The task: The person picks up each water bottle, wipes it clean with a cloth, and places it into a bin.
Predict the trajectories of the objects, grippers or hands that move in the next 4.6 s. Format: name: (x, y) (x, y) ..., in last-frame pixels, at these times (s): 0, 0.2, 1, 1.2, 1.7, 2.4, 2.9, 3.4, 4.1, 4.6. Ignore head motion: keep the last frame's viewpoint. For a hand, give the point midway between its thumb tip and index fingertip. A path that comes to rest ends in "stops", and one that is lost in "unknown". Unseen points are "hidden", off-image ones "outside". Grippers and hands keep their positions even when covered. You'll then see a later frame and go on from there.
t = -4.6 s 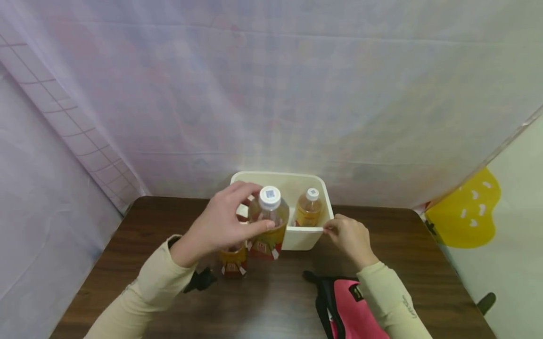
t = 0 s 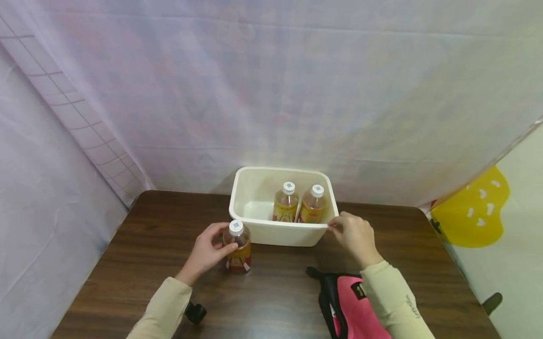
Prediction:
tea bottle with white cap: (238, 247) (239, 250) (244, 258) (245, 259) (245, 258) (244, 259) (245, 258) (245, 259) (241, 251) (242, 253)
pink cloth with black trim: (352, 306) (352, 306) (352, 306) (352, 306) (355, 305) (355, 305) (355, 304) (308, 277) (254, 261) (256, 263)
left hand: (244, 233) (246, 236) (251, 245) stops
right hand: (335, 225) (335, 225) (356, 271) (355, 294) (351, 296) (351, 295) (352, 293) (320, 272) (267, 250) (270, 258)

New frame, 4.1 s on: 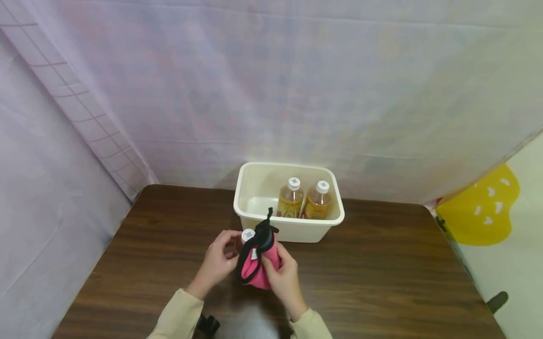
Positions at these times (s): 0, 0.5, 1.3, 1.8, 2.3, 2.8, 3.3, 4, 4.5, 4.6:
tea bottle with white cap: (246, 247) (247, 249) (247, 250) (247, 249) (249, 253) (246, 248) (248, 252) (248, 251) (248, 257) (249, 257)
pink cloth with black trim: (260, 257) (261, 259) (263, 264) (261, 260) (263, 277) (261, 259) (263, 265) (264, 277) (274, 275) (275, 272)
right hand: (272, 246) (275, 254) (275, 254) (273, 253) (277, 266) (272, 251) (276, 260) (277, 268) (287, 268) (289, 266)

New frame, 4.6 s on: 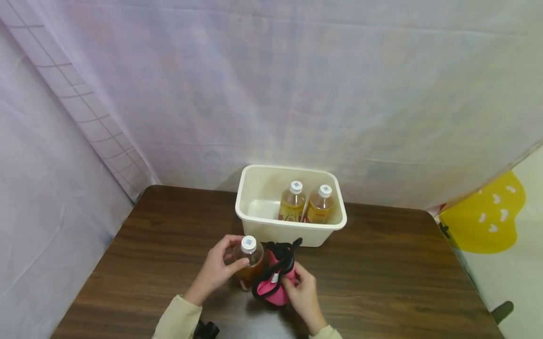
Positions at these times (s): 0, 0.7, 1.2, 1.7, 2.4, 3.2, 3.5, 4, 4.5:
tea bottle with white cap: (249, 261) (250, 252) (249, 252) (251, 259) (247, 250) (251, 259) (250, 255) (250, 253) (251, 258)
pink cloth with black trim: (276, 276) (265, 264) (263, 266) (264, 285) (260, 264) (261, 286) (262, 274) (262, 268) (263, 286)
right hand: (289, 270) (278, 255) (277, 258) (278, 274) (273, 254) (277, 276) (277, 263) (276, 258) (277, 277)

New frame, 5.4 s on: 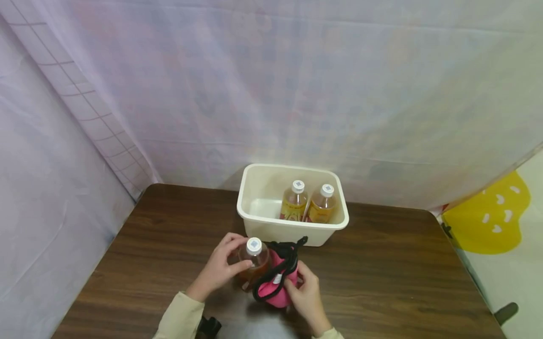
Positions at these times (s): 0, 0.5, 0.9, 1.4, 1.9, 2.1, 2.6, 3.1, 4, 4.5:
tea bottle with white cap: (254, 262) (252, 251) (251, 246) (251, 253) (253, 257) (253, 253) (250, 247) (253, 256) (249, 244) (253, 257)
pink cloth with black trim: (278, 276) (265, 268) (261, 264) (262, 271) (261, 286) (261, 281) (260, 264) (261, 283) (258, 263) (260, 285)
right hand: (291, 270) (278, 255) (274, 253) (276, 262) (276, 278) (277, 269) (275, 255) (277, 272) (273, 255) (277, 273)

